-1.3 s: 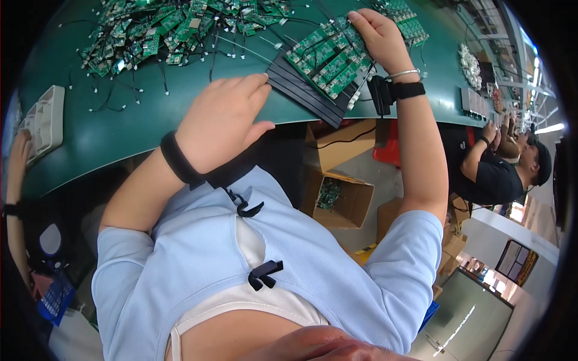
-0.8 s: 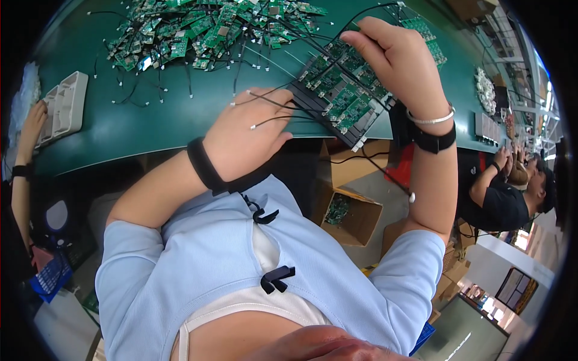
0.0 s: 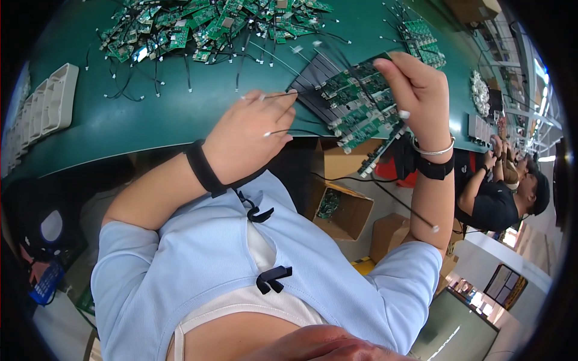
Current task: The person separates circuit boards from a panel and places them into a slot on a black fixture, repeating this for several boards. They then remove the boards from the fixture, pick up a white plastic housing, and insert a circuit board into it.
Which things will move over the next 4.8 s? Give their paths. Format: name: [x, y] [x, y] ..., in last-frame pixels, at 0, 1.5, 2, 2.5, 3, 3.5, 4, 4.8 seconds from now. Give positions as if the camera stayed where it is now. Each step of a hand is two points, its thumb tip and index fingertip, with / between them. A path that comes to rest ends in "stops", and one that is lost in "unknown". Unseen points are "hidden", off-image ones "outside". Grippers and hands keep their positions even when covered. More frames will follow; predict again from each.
green circuit board panel with wires: [363, 104] outside outside hidden hidden hidden hidden hidden
black slotted fixture: [327, 90] [327, 90] [327, 90] [327, 90] [329, 95] [366, 111] [377, 113] [398, 107]
thin green panel edge strips: [282, 60] [282, 60] [282, 60] [282, 60] [282, 60] [282, 60] [366, 100] [372, 65]
left hand: [283, 138]/[293, 113] outside outside [314, 76]/[340, 58] [302, 28]/[308, 21] [320, 86]/[343, 73] [329, 90]/[332, 82] [354, 60]/[351, 52]
right hand: [373, 65]/[381, 63] outside outside [397, 29]/[394, 20] [329, 133]/[360, 81] [370, 146]/[387, 91] [381, 147]/[395, 98] [405, 142]/[416, 86]

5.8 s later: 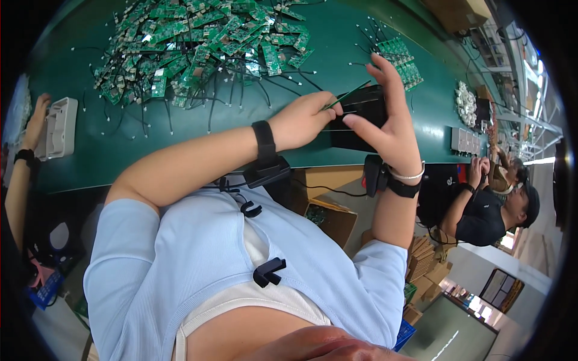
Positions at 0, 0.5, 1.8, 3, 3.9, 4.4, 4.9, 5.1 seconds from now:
black slotted fixture: [359, 116] [364, 124] [382, 133] [396, 100] [331, 41] stops
thin green panel edge strips: [343, 97] [338, 90] [350, 44] [340, 126] [304, 118] [317, 204] hidden hidden
left hand: [334, 112]/[335, 111] [346, 136]/[337, 103] [341, 65]/[329, 70] [321, 125]/[320, 117] [289, 126]/[283, 116] [326, 197]/[321, 204] [344, 142]/[345, 148] [303, 211]/[308, 205]
right hand: [353, 114]/[368, 66] [389, 124]/[397, 112] [400, 133]/[411, 122] [426, 121]/[425, 111] [361, 119]/[364, 113] [347, 199]/[345, 196] [331, 172]/[333, 165] [329, 178]/[328, 175]

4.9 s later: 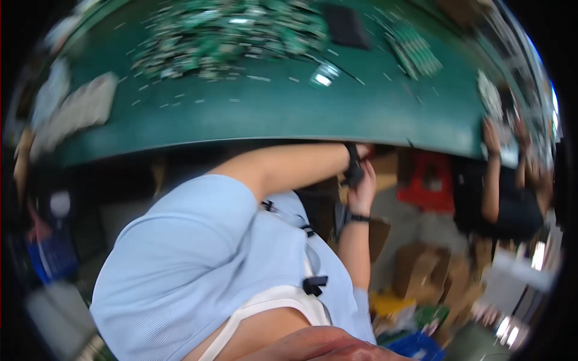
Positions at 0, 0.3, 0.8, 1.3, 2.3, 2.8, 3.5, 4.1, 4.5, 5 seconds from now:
black slotted fixture: [346, 27] [346, 27] [346, 27] [346, 27] [346, 27] [346, 27] [337, 7] [340, 25] [341, 11] [353, 1]
white plastic housing: [99, 97] [99, 97] [81, 111] [86, 122] [82, 111] [74, 104] stops
green circuit board panel with wires: [412, 49] [412, 49] [412, 49] [412, 49] [412, 49] [413, 37] [420, 36] [438, 59] [447, 38] [436, 46]
left hand: [376, 135]/[377, 143] [330, 193]/[336, 187] [92, 127]/[79, 120] [101, 141]/[96, 139] [93, 132]/[87, 127] [146, 147]/[141, 125] [318, 23]/outside [313, 21]/[351, 9] [324, 8]/outside outside
right hand: [364, 165]/[366, 159] [361, 167]/[360, 164] [222, 72]/[220, 56] [129, 12]/[133, 16] [191, 35]/[196, 20] [431, 44]/[432, 46] [441, 42]/[445, 45] [463, 59]/[460, 61] [456, 43]/[462, 44] [469, 48]/[466, 45]

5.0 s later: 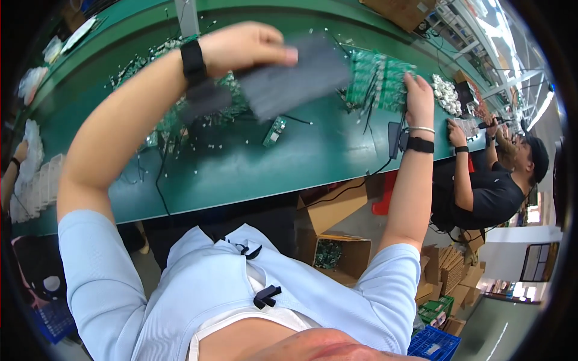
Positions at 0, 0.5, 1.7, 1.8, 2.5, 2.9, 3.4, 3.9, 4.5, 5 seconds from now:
black slotted fixture: [294, 77] [281, 145] [285, 160] stops
green circuit board panel with wires: [381, 81] [384, 85] [359, 72] [363, 74] [386, 90] [362, 104] [412, 116] [384, 117] [359, 110] [402, 172]
green circuit board panel with wires: [363, 90] [358, 92] [335, 95] [335, 97] [334, 78] [323, 84] [358, 96] [339, 82] [320, 72] [377, 116]
left hand: [294, 60]/[280, 64] [286, 132]/[275, 124] [325, 84]/[316, 82] [328, 85]/[327, 86] [327, 70]/[321, 61] [323, 85]/[314, 73] [338, 95]/[333, 81] [320, 88]/[317, 66] [316, 80]/[311, 58] [346, 128]/[351, 99]
right hand: [413, 74]/[410, 71] [412, 69]/[402, 69] [393, 64]/[383, 65] [393, 72]/[382, 75] [405, 91]/[394, 85] [397, 95]/[378, 90] [412, 115]/[397, 103] [424, 121]/[406, 99] [409, 125]/[390, 104] [409, 141]/[393, 147]

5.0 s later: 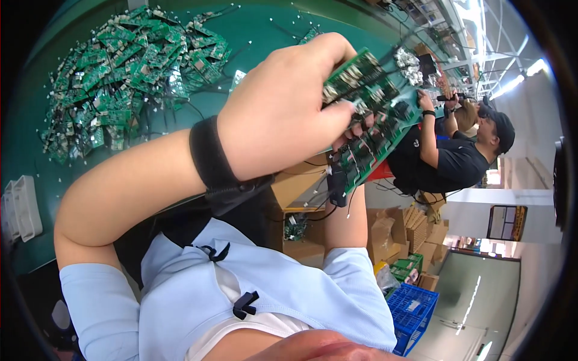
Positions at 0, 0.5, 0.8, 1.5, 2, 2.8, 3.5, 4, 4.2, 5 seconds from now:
green circuit board panel with wires: [379, 144] [399, 180] [408, 183] [344, 96] [310, 71] [326, 69] [327, 61] [332, 68] [316, 65] [355, 50]
green circuit board panel with wires: [359, 88] [389, 133] [396, 134] [304, 69] [270, 87] [291, 85] [288, 75] [288, 85] [273, 76] [255, 92]
left hand: [336, 102]/[343, 70] [351, 145]/[366, 115] [352, 148]/[377, 108] [305, 65]/[297, 37] [277, 68]/[280, 58] [286, 56]/[285, 57] [275, 42]/[275, 42] [281, 53]/[281, 51] [276, 48]/[270, 43] [263, 68]/[255, 65]
right hand: [384, 113]/[369, 119] [372, 124]/[358, 127] [386, 149]/[375, 150] [373, 106]/[359, 90] [338, 82]/[322, 76] [337, 80]/[327, 75] [335, 77]/[321, 67] [331, 88]/[321, 75] [317, 74]/[302, 64] [339, 70]/[340, 62]

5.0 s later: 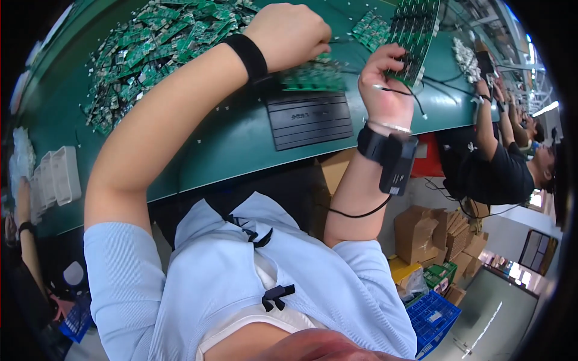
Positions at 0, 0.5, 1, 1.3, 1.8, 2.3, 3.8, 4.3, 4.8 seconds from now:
green circuit board panel with wires: [415, 38] [422, 100] [431, 103] [402, 115] [315, 104] [313, 76] [312, 170] [340, 104] [322, 104]
green circuit board panel with wires: [312, 72] [324, 16] [331, 53] stops
left hand: [319, 48]/[311, 44] outside [335, 32]/[332, 11] [281, 151]/[278, 132] [271, 156]/[276, 141] [271, 157]/[272, 152] [292, 199]/[307, 173] [273, 172]/[280, 137] [275, 166]/[280, 149]
right hand: [400, 57]/[401, 49] [421, 119]/[420, 107] [458, 134]/[450, 114] [442, 121]/[442, 106] [331, 99]/[333, 87] [301, 38]/[316, 38] [323, 157]/[330, 125] [356, 97]/[374, 85] [340, 107]/[355, 92]

